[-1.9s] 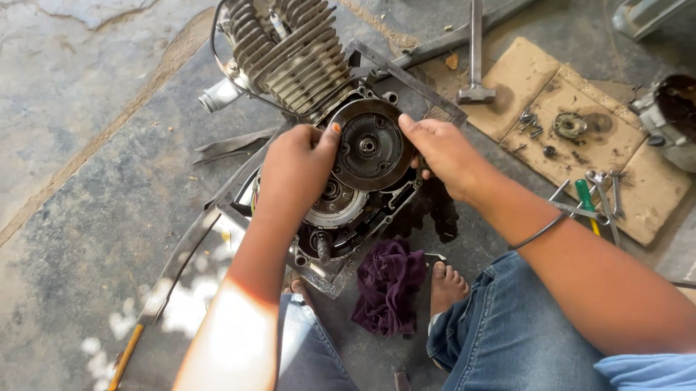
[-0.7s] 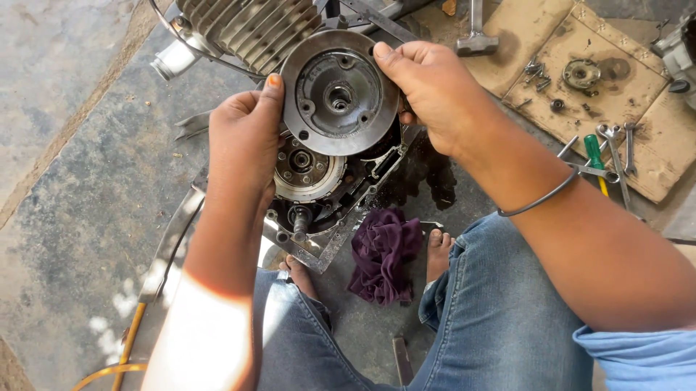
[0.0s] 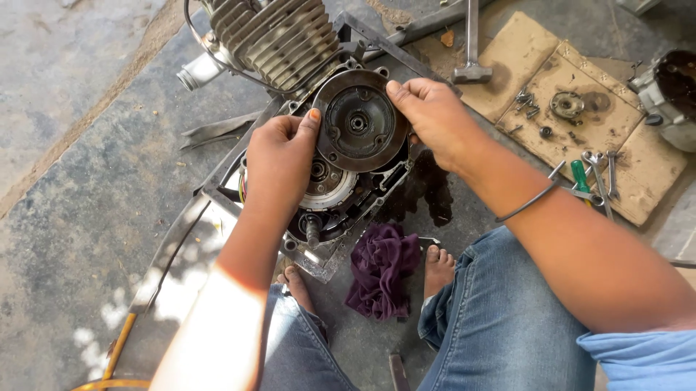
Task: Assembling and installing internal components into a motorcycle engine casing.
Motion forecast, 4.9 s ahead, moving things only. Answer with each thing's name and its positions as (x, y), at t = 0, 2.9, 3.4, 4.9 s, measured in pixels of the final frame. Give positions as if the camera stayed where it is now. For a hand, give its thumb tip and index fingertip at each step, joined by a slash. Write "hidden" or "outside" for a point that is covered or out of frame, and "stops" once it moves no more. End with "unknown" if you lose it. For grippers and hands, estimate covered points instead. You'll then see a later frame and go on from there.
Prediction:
round steel rotor disc: (358, 121) (347, 156) (347, 156) (385, 147)
small ball bearing: hidden (518, 117) hidden (458, 174)
right hand: (391, 84)/(390, 107) (530, 127)/(507, 110) (361, 177)/(341, 147) (452, 155)/(448, 168)

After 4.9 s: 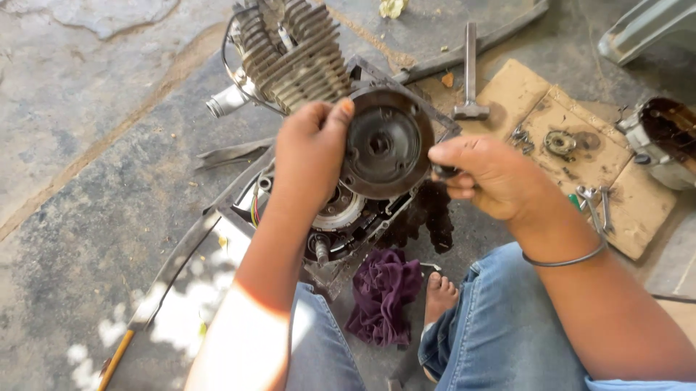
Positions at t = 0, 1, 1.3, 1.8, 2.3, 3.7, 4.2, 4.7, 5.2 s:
round steel rotor disc: (382, 142) (246, 107) (238, 112) (237, 117) (228, 122) (377, 143) (360, 149) stops
small ball bearing: (444, 169) (372, 143) (378, 141) (387, 137) (409, 115) (419, 109) (443, 109) (451, 108) (446, 106)
left hand: (346, 102)/(342, 119) (166, 115)/(202, 101) (157, 121)/(195, 108) (158, 128)/(196, 111) (147, 134)/(185, 125) (327, 123)/(340, 137) (323, 120)/(326, 134) stops
right hand: (439, 153)/(435, 165) (377, 145)/(375, 135) (378, 138)/(376, 129) (391, 132)/(387, 120) (411, 110)/(411, 98) (422, 110)/(419, 102) (448, 101)/(445, 94) (458, 101)/(453, 95) (454, 99)/(449, 94)

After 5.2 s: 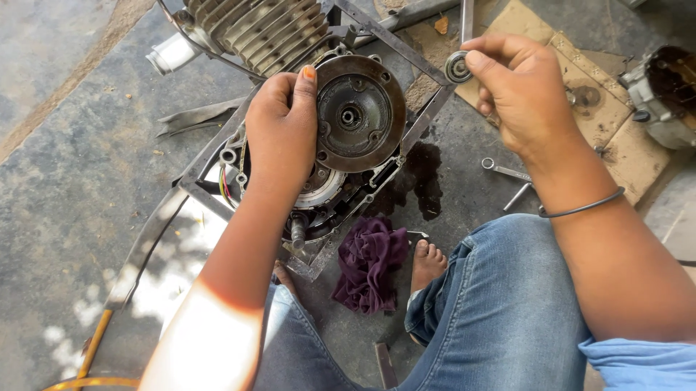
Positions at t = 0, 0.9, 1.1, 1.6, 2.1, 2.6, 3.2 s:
round steel rotor disc: (351, 114) (368, 106) (366, 105) (366, 96) stops
small ball bearing: (459, 66) (488, 44) (508, 44) (537, 64) (554, 55) (559, 40) (541, 59)
dark metal lock nut: hidden (509, 83) (521, 90) (535, 102) (544, 92) (545, 83) hidden
left hand: (308, 71)/(308, 92) (308, 59)/(304, 64) (312, 55)/(303, 57) (300, 63)/(281, 44) (287, 89)/(257, 57) (295, 112)/(272, 81) (305, 115)/(288, 92)
right hand: (471, 58)/(465, 50) (505, 35)/(487, 28) (525, 43)/(508, 32) (551, 70)/(544, 54) (565, 58)/(560, 40) (565, 44)/(565, 32) (528, 68)/(540, 39)

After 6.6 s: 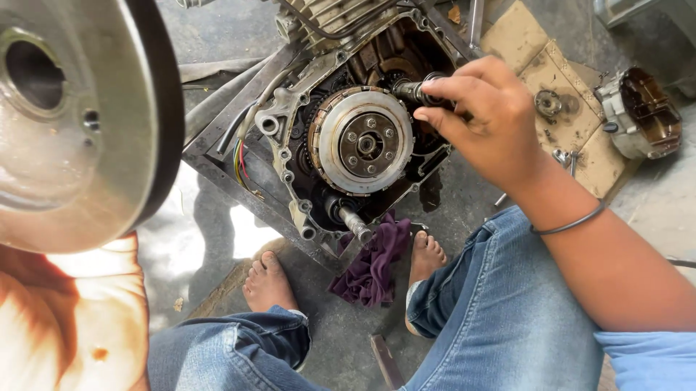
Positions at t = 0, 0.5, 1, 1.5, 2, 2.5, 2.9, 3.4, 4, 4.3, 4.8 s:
round steel rotor disc: hidden hidden hidden (130, 92) (152, 94) (139, 95) (143, 97) (152, 96) (222, 99) (302, 101) (325, 112)
small ball bearing: (433, 90) (435, 99) (445, 99) (441, 103) (445, 103) (459, 85) (465, 79) (474, 72) (485, 63) hidden hidden
right hand: (418, 116)/(429, 91) (422, 123)/(429, 87) (422, 124)/(428, 78) (419, 128)/(428, 74) (423, 130)/(431, 77) (431, 116)/(437, 68) (445, 105)/(441, 92) (408, 136)/(418, 93) (488, 64)/(468, 54) (447, 81)/(444, 104) (426, 97)/(427, 105)

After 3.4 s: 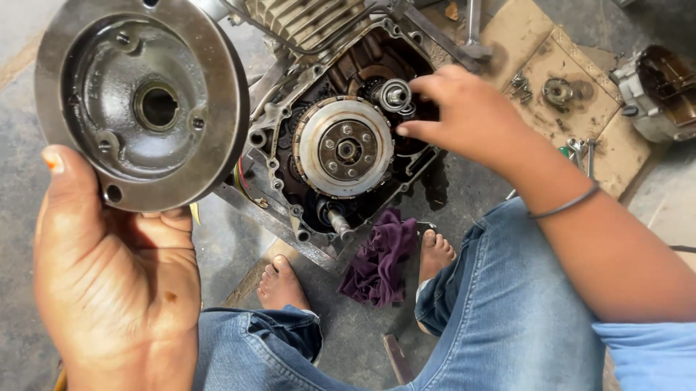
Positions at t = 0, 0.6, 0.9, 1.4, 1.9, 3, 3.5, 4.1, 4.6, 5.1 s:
round steel rotor disc: (145, 102) (210, 102) (287, 100) (313, 109) (414, 102) (422, 107) (412, 104) (436, 80) stops
small ball bearing: (463, 62) (474, 52) hidden hidden hidden hidden hidden hidden (449, 127) (428, 107)
thin metal washer: (405, 108) (411, 101) (414, 98) (417, 95) (519, 57) (640, 59) (655, 64) hidden hidden hidden
dark metal lock nut: hidden (482, 98) hidden hidden hidden hidden hidden hidden hidden (449, 150)
left hand: (42, 156)/(97, 119) (117, 136)/(161, 128) (210, 120)/(245, 111) (252, 114)/(280, 109) (364, 100)/(378, 103) (379, 112)/(388, 110) (375, 99)/(368, 100) (418, 88)/(396, 56) (477, 163)/(466, 114) (442, 125)/(428, 88)
right hand: (405, 130)/(413, 87) (476, 53)/(456, 44) (441, 73)/(441, 96) (421, 90)/(423, 98) (497, 65)/(500, 70) (590, 65)/(583, 75) (602, 71)/(598, 76) (549, 85)/(545, 87) (454, 118)/(446, 123) (451, 126)/(428, 123)

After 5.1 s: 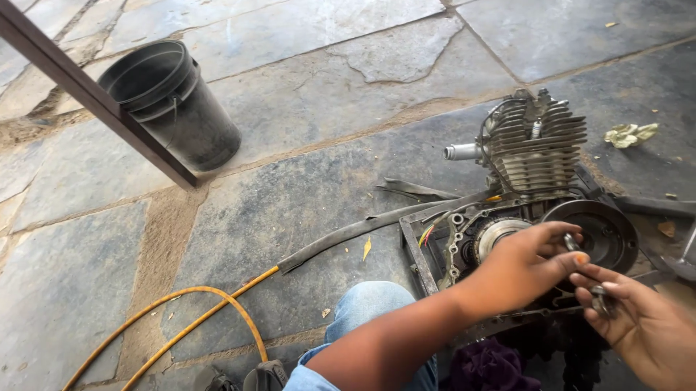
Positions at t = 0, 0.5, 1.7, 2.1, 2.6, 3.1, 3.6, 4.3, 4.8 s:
small ball bearing: (572, 244) (565, 259) (605, 276) (619, 276) (610, 270) (590, 267) (611, 284) (621, 265) (617, 269)
dark metal lock nut: (601, 302) (598, 324) hidden hidden hidden hidden hidden hidden hidden
left hand: (580, 259)/(577, 233) (573, 271)/(561, 236) (594, 290)/(611, 264) (597, 281)/(623, 258) (586, 269)/(607, 253) (581, 265)/(591, 257) (572, 286)/(612, 268) (605, 284)/(610, 253) (604, 282)/(616, 258)
right hand: (608, 280)/(584, 270) (595, 279)/(583, 272) (613, 287)/(631, 264) (614, 290)/(634, 274) (606, 281)/(619, 271) (600, 286)/(602, 264) (607, 295)/(625, 275) (620, 281)/(645, 268) (617, 292)/(652, 255)

